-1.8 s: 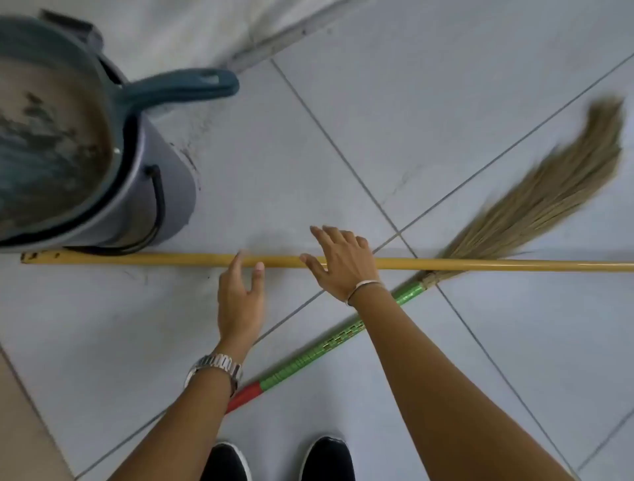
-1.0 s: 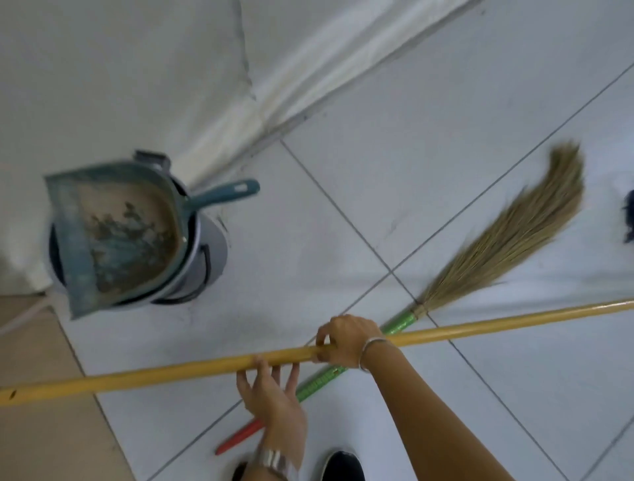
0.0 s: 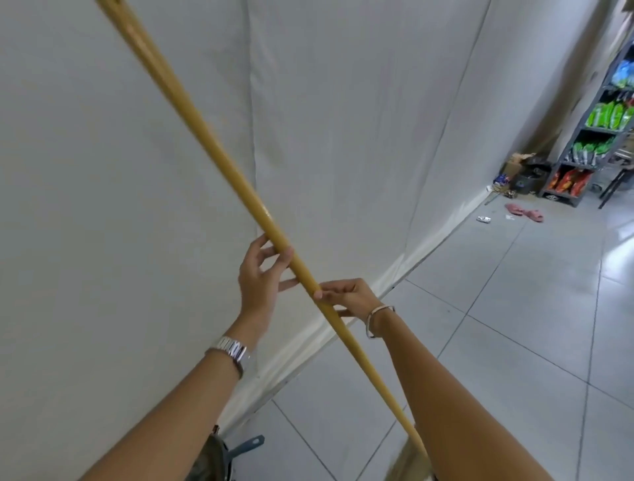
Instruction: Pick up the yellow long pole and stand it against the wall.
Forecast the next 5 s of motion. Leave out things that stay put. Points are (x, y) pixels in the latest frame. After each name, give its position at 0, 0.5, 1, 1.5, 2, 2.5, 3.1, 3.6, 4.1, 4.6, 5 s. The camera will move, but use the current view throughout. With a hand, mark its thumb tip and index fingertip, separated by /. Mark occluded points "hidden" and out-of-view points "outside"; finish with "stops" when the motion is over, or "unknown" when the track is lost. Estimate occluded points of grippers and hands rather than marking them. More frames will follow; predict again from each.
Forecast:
mop with long yellow pole: (352, 345) (435, 347) (478, 313) outside hidden hidden outside outside outside outside outside
left hand: (291, 249)/(276, 233) (427, 204)/(417, 178) outside unknown
right hand: (313, 297)/(312, 291) (422, 281)/(419, 264) (537, 95)/(529, 86) outside unknown

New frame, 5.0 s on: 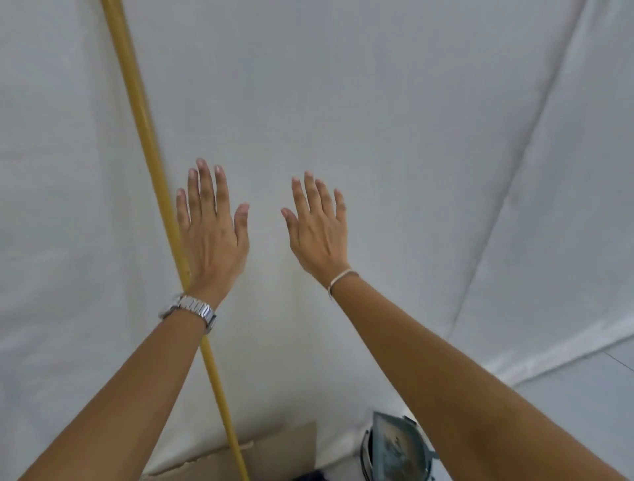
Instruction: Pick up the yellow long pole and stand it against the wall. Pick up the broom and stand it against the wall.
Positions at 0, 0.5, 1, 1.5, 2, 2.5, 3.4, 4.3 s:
straw broom with red and green handle: outside outside outside outside outside outside (524, 479) (545, 403)
left hand: (242, 201)/(214, 167) (471, 219)/(444, 185) (551, 362)/(526, 336) outside outside outside (478, 382)/(472, 375) outside
right hand: (288, 209)/(299, 179) (492, 219)/(500, 192) (569, 363)/(564, 342) outside outside outside (492, 424)/(487, 417) (587, 320)/(589, 306)

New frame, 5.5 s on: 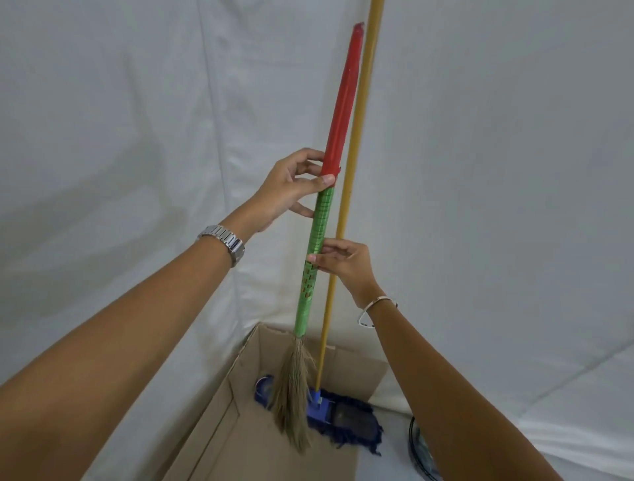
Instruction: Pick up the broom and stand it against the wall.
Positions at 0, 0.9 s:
straw broom with red and green handle: (300, 330) (260, 322)
left hand: (333, 177)/(333, 160) (264, 246)/(262, 237)
right hand: (309, 261)/(314, 247) (261, 284)/(261, 278)

